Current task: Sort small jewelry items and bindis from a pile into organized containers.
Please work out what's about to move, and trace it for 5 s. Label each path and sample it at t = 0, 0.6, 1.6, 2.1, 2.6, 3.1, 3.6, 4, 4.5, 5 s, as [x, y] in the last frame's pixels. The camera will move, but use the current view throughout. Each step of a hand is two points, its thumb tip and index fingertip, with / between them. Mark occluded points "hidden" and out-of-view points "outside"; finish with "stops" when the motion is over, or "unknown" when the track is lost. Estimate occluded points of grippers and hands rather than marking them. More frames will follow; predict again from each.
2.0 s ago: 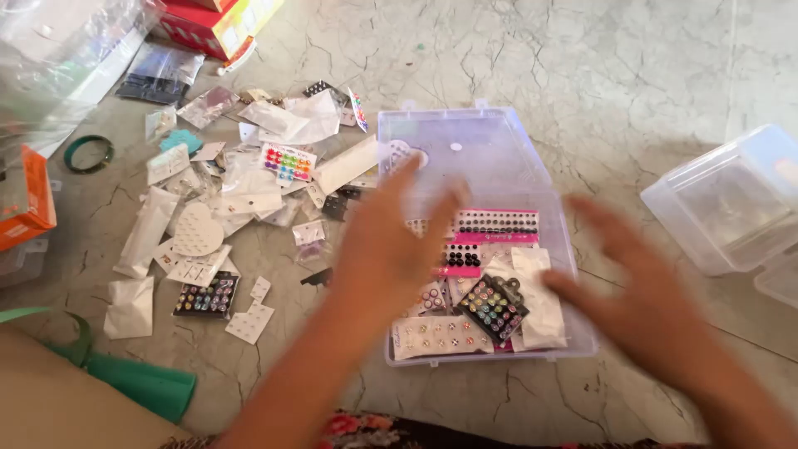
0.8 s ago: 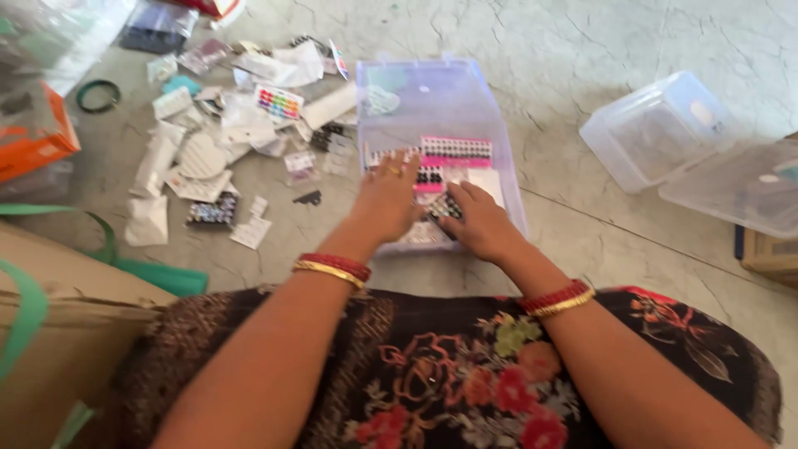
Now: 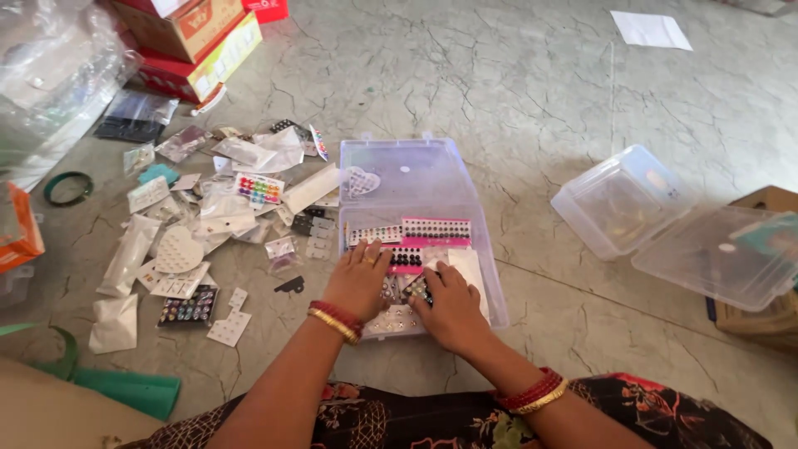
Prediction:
black card of multicolour studs: [420, 291] [425, 292] [432, 304] [432, 304] [432, 304] [432, 304] [432, 304] [432, 304] [432, 304] [425, 308]
left hand: [389, 303]/[388, 249] [385, 298]/[389, 267] [382, 287]/[386, 264] [384, 280]/[386, 263] [383, 278]/[384, 257] [387, 282]/[405, 240] [380, 286]/[389, 242] [379, 291]/[376, 246] [396, 283]/[395, 240] [395, 295]/[394, 245]
right hand: [413, 300]/[427, 270] [428, 321]/[423, 271] [439, 262]/[431, 227] [443, 271]/[423, 233] [443, 274]/[416, 239] [436, 273]/[415, 235] [432, 268]/[431, 233] [432, 269]/[433, 234] [426, 273]/[426, 230] [427, 313]/[422, 284]

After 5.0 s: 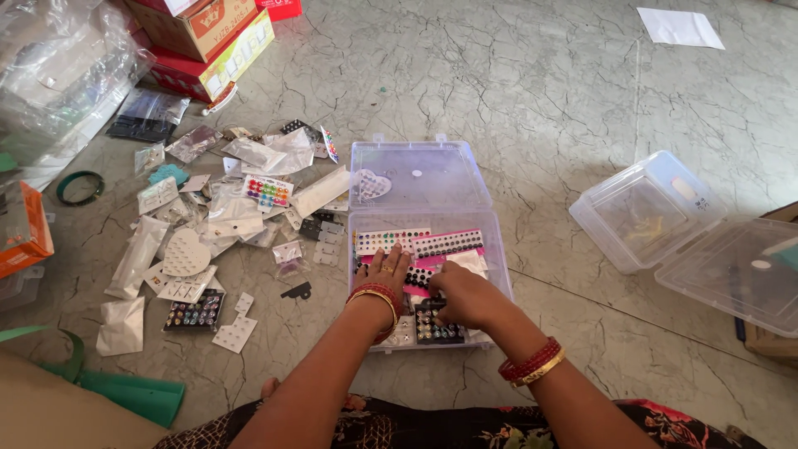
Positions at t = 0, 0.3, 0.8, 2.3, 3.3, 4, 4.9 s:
pink card of black studs: [407, 274] [404, 275] [398, 271] [398, 266] [408, 270] [384, 239] [364, 248]
left hand: [405, 305]/[406, 252] [396, 301]/[402, 249] [375, 344]/[382, 306] [393, 315]/[406, 253] [399, 294]/[405, 253] [384, 257]/[368, 243] [390, 281]/[390, 260]
right hand: [439, 325]/[434, 295] [442, 322]/[446, 295] [450, 329]/[459, 298] [467, 289]/[473, 276] [436, 297]/[450, 284] [434, 312]/[451, 289] [404, 317]/[392, 307]

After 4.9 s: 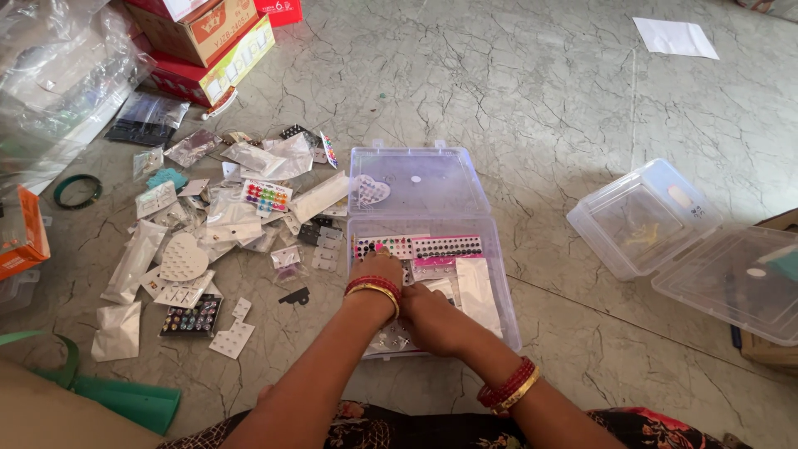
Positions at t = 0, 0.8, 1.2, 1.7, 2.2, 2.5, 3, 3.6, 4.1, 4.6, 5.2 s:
black card of multicolour studs: hidden [432, 326] [430, 318] [432, 311] [424, 301] [425, 298] [417, 301] stops
pink card of black studs: [365, 253] [372, 262] [372, 262] [373, 263] [373, 264] [371, 264] [373, 282] stops
clear packet of grey stud cards: [327, 248] [327, 248] [327, 248] [327, 248] [327, 248] [327, 248] [327, 248] [327, 248] [327, 248] [327, 246] [342, 217]
left hand: [391, 287]/[391, 266] [386, 311]/[386, 258] [392, 297]/[392, 257] [391, 296]/[398, 280] [390, 300]/[407, 264] [393, 303]/[404, 262] [397, 315]/[420, 259] [408, 331]/[421, 266] [374, 239]/[378, 231] [327, 275]/[333, 266] [326, 206]/[330, 208]
right hand: [406, 323]/[394, 313] [420, 305]/[419, 290] [422, 319]/[421, 281] [439, 333]/[448, 294] [419, 317]/[428, 284] [432, 310]/[431, 277] [442, 289]/[433, 257] [479, 318]/[474, 296] [454, 286]/[462, 283] [443, 276]/[450, 276] [353, 230]/[353, 205]

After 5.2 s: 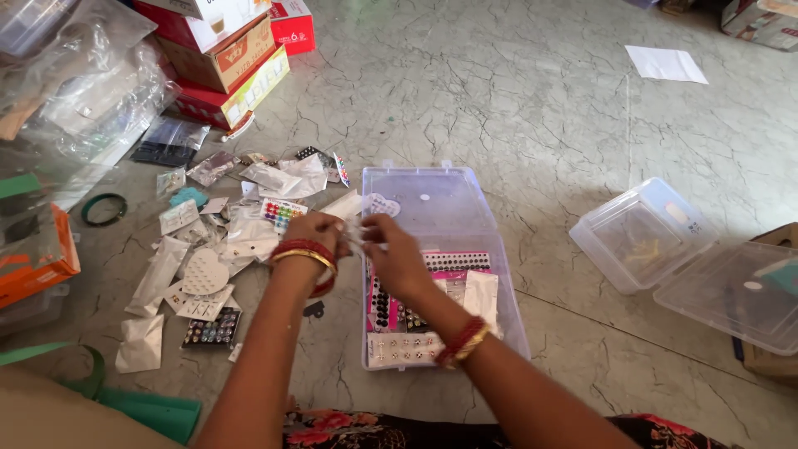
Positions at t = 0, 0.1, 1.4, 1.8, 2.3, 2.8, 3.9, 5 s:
clear packet of grey stud cards: [353, 234] [373, 248] [453, 326] [454, 324] [452, 333] stops
left hand: [337, 224]/[340, 226] [354, 236]/[359, 238] [443, 353]/[439, 323] [431, 342]/[437, 315] [425, 339]/[436, 312] [416, 349]/[437, 314] [441, 354]/[443, 316] [437, 333]/[426, 278]
right hand: [363, 246]/[363, 223] [386, 248]/[389, 238] [460, 350]/[465, 318] [471, 342]/[471, 317] [461, 349]/[465, 317] [465, 332]/[471, 306] [478, 337]/[476, 318] [461, 345]/[465, 298]

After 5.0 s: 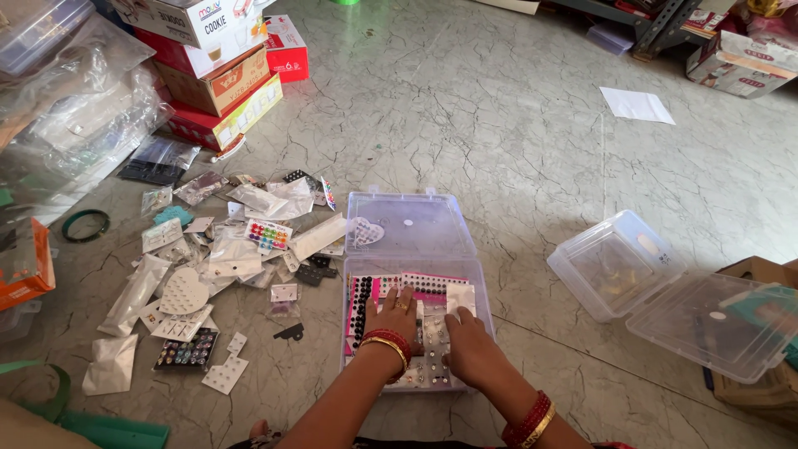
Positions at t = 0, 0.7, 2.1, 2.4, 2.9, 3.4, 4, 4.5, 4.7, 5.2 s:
left hand: [422, 352]/[411, 296] [427, 360]/[410, 291] [421, 368]/[410, 295] [422, 367]/[410, 295] [422, 367]/[410, 295] [423, 366]/[410, 295] [421, 352]/[410, 286] [334, 262]/[336, 226] [345, 268]/[342, 234] [305, 265]/[300, 252]
right hand: [445, 363]/[449, 316] [425, 341]/[431, 298] [425, 341]/[430, 302] [424, 341]/[429, 304] [425, 340]/[430, 304] [425, 340]/[430, 304] [424, 338]/[431, 301] [426, 322]/[430, 291] [423, 320]/[426, 291] [419, 318]/[419, 294]

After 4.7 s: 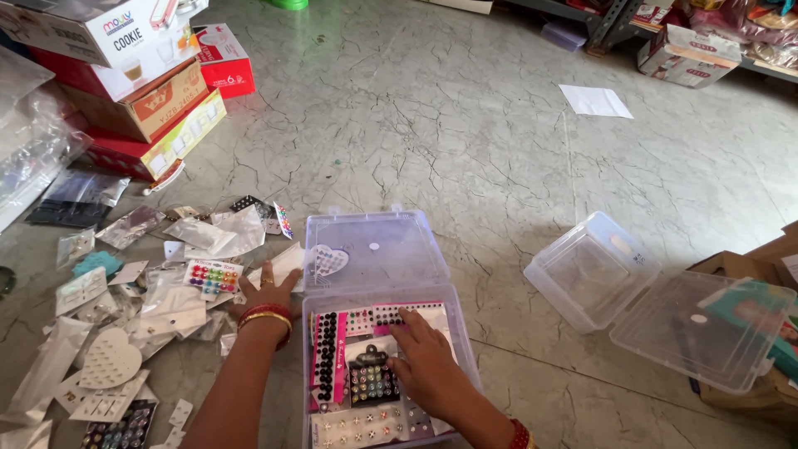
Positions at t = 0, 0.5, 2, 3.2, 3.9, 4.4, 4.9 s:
long white card of gold earrings: [277, 267] [264, 278] [364, 322] [375, 321] [385, 324] [391, 400] [388, 415]
small black card of silver studs: [270, 320] [276, 321] [439, 351] [424, 352] [425, 362] stops
left hand: [303, 304]/[298, 266] [257, 306]/[250, 292] [342, 332]/[345, 317] [354, 333]/[359, 317] [361, 331]/[360, 309] [370, 391]/[372, 376] [360, 404]/[361, 391]
right hand: [390, 362]/[392, 328] [384, 365]/[384, 335] [428, 357]/[431, 344] [442, 367]/[413, 338] [445, 328]/[438, 319] [424, 364]/[419, 357] [421, 387]/[420, 379]

